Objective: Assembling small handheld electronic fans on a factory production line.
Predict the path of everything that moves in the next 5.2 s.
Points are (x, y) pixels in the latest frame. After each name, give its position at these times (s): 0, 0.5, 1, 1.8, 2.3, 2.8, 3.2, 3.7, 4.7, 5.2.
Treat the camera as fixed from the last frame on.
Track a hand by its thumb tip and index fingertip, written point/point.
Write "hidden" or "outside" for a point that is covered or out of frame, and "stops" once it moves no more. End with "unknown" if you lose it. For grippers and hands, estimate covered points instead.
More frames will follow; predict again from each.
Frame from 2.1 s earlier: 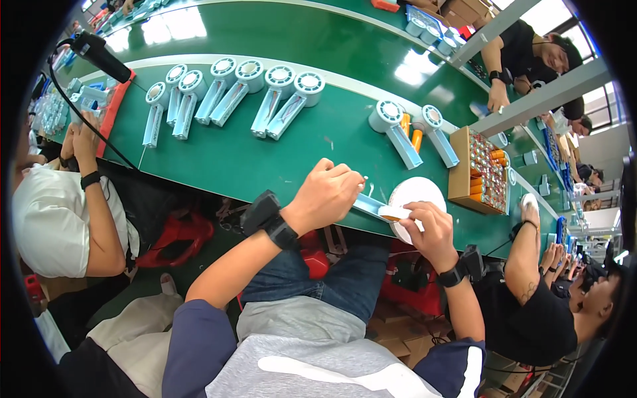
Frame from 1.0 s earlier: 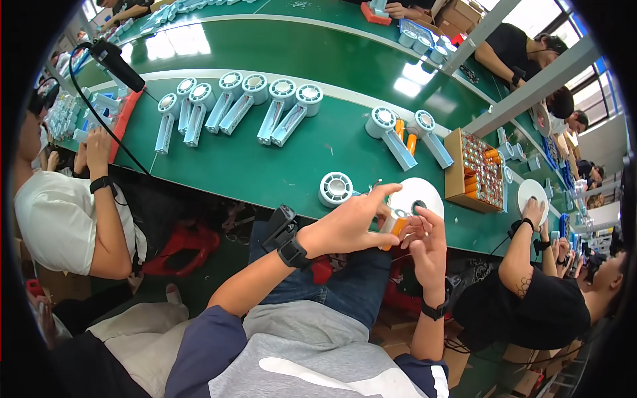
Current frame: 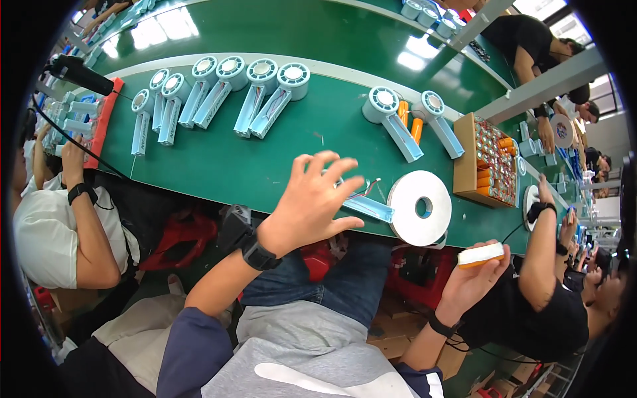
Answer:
light blue handheld fan: (355, 202) (356, 182) (345, 177) (342, 190) (367, 210) (373, 20) (421, 49) stops
orange battery with wires: (481, 257) (390, 191) (366, 189) (365, 199) (393, 214) (391, 16) (430, 40) stops
white foam tape roll: (420, 208) (420, 208) (420, 208) (420, 208) (420, 208) (420, 208) (420, 208) (413, 204) (315, 211) (343, 227)
orange battery with wires: (416, 130) (416, 130) (416, 130) (416, 130) (416, 130) (416, 130) (416, 130) (416, 130) (433, 204) (420, 233)
left hand: (359, 209)/(355, 181) (350, 187)/(346, 180) (345, 183)/(340, 179) (342, 201)/(346, 182) (336, 224)/(356, 198) (360, 37)/(340, 15) (424, 102)/(429, 80) (409, 251)/(434, 219) (322, 276)/(310, 235) (320, 275)/(342, 252)
right hand: (491, 267)/(503, 248) (384, 213)/(404, 198) (363, 212)/(356, 195) (363, 224)/(358, 201) (465, 255)/(468, 241) (451, 245)/(461, 232) (461, 245)/(470, 240) (442, 311)/(442, 308) (436, 198)/(442, 188) (419, 228)/(412, 214)

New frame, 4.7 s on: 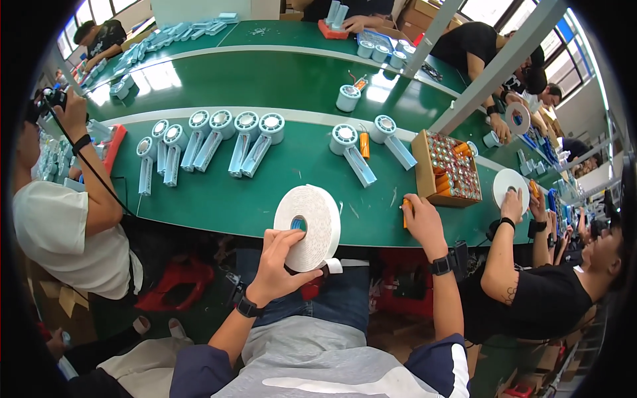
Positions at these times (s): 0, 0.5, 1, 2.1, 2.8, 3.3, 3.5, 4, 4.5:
white foam tape roll: (307, 228) (331, 239) (329, 236) (383, 237) (379, 241) (352, 237) (360, 250) (378, 291) (413, 228)
orange battery with wires: (406, 213) (392, 231) (386, 234) (487, 181) (435, 209) (442, 209) (418, 214) (423, 167) (531, 188)
left hand: (317, 273)/(304, 236) (315, 272)/(329, 247) (304, 260)/(326, 245) (366, 271)/(382, 238) (358, 262)/(385, 247) (338, 260)/(358, 244) (340, 271)/(358, 256) (362, 296)/(377, 289) (392, 229)/(399, 216)
right hand: (405, 205)/(408, 196) (384, 219)/(378, 211) (378, 227)/(373, 215) (497, 161)/(492, 160) (441, 186)/(447, 182) (447, 184)/(453, 183) (423, 192)/(431, 188) (457, 104)/(459, 99) (535, 179)/(525, 168)

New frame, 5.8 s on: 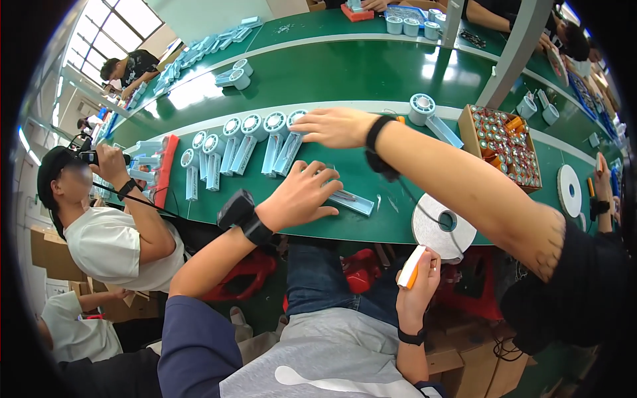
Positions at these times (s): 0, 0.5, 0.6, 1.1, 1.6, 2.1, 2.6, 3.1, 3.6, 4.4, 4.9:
orange battery with wires: (412, 269) (390, 267) (384, 269) (364, 289) (364, 299) (340, 237) (325, 193) (305, 211) (299, 207) (290, 198) (294, 90)
light blue handheld fan: (340, 197) (337, 190) (336, 189) (315, 182) (315, 181) (305, 202) (292, 204) (284, 212) (276, 210) (279, 200) (284, 95)
left hand: (334, 206)/(336, 189) (323, 199)/(323, 184) (324, 197)/(324, 182) (313, 195)/(313, 178) (303, 187)/(303, 177) (304, 204)/(303, 201) (305, 211)/(297, 206) (303, 208)/(297, 205) (290, 201)/(287, 197) (293, 210)/(298, 192) (285, 115)/(284, 100)
right hand: (431, 253)/(422, 250) (411, 253)/(405, 249) (405, 255)/(398, 251) (387, 270)/(382, 266) (387, 283)/(382, 278) (361, 233)/(367, 217) (340, 196)/(353, 180) (327, 219)/(316, 207) (308, 220)/(297, 210) (314, 218)/(303, 203) (391, 178)/(381, 147)

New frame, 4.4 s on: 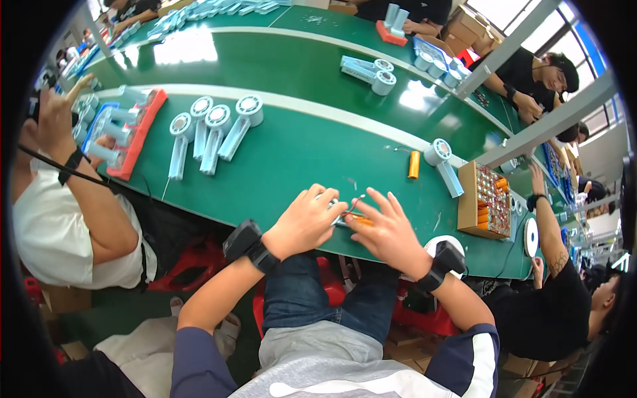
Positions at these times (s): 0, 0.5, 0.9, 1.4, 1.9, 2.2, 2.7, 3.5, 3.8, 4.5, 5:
white foam tape roll: (444, 256) (444, 256) (452, 263) (450, 241) (455, 236) (458, 255) (394, 259) (363, 253) (369, 259) (373, 278) (378, 276)
orange battery with wires: (362, 220) (377, 98) (398, 91) (418, 84) stops
light blue handheld fan: (344, 218) (365, 97) (386, 92) (407, 88) stops
orange battery with wires: (413, 164) (413, 164) (413, 164) (413, 164) (413, 164) (413, 164) (415, 161) (429, 236) (423, 247) (414, 255) (410, 257)
pair of light blue handheld fans: (370, 74) (370, 74) (370, 74) (331, 120) (274, 141) stops
left hand: (331, 225)/(347, 209) (337, 116)/(342, 99) (388, 86)/(395, 53) (354, 135)/(341, 101) (432, 265)/(452, 238) (431, 285)/(453, 259) (390, 303)/(390, 264) (359, 294)/(361, 260) (361, 295)/(370, 268) (359, 306)/(378, 287) (354, 301)/(368, 287)
right hand: (357, 239)/(350, 221) (465, 222)/(467, 196) (482, 269)/(483, 260) (464, 258)/(470, 250) (471, 268)/(472, 263) (463, 284)/(459, 281) (420, 169)/(435, 166) (433, 227)/(426, 219) (433, 239)/(424, 229) (427, 245)/(430, 238) (417, 253)/(420, 247)

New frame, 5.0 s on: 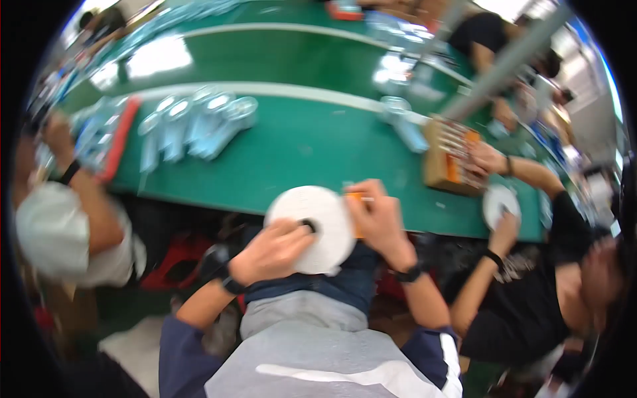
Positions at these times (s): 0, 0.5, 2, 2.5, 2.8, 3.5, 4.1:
white foam tape roll: (311, 229) (334, 214) (328, 210) (332, 215) (334, 220) (354, 251) (376, 174)
orange battery with wires: (355, 213) (375, 194) (451, 154) (382, 245) (380, 242) (509, 155) (416, 241)
light blue handheld fan: hidden hidden hidden hidden hidden (314, 122) (337, 111)
left hand: (296, 259)/(303, 242) (332, 252)/(328, 230) (334, 237)/(330, 230) (322, 235)/(334, 221) (327, 241)/(338, 227) (344, 279)/(358, 261) (337, 107)/(357, 97)
right hand: (343, 199)/(347, 193) (406, 184)/(411, 181) (486, 147)/(483, 143) (382, 225)/(381, 218) (381, 220)/(381, 215) (522, 142)/(518, 144) (444, 232)/(442, 230)

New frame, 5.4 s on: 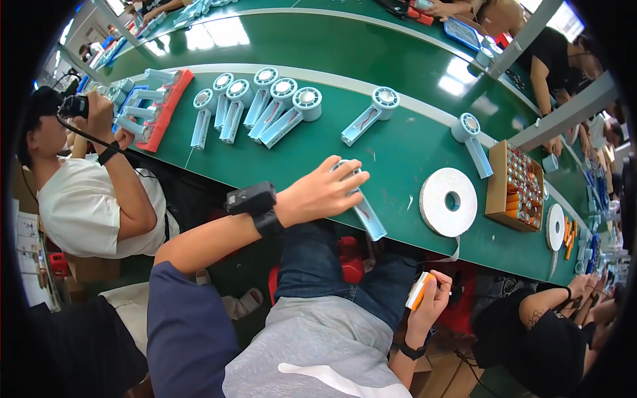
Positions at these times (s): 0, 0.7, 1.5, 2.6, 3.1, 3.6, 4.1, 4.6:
orange battery with wires: (419, 292) (391, 212) hidden (406, 54) (494, 58) stops
light blue handheld fan: (359, 199) (338, 204) (347, 190) (396, 57) (489, 59) stops
bunch of orange batteries: hidden hidden hidden (516, 194) (516, 194) (516, 194) (516, 194) (521, 180)
left hand: (346, 202)/(350, 193) (352, 205)/(343, 203) (356, 197)/(349, 194) (372, 60)/(366, 42) (473, 204)/(484, 186) (453, 195)/(461, 184) (449, 190)/(456, 187) (451, 189)/(457, 187)
right hand: (434, 278)/(431, 274) (402, 219)/(417, 202) (372, 220)/(362, 208) (543, 201)/(545, 199) (547, 190)/(551, 186) (530, 185)/(529, 166) (533, 175)/(533, 171) (552, 169)/(551, 167)

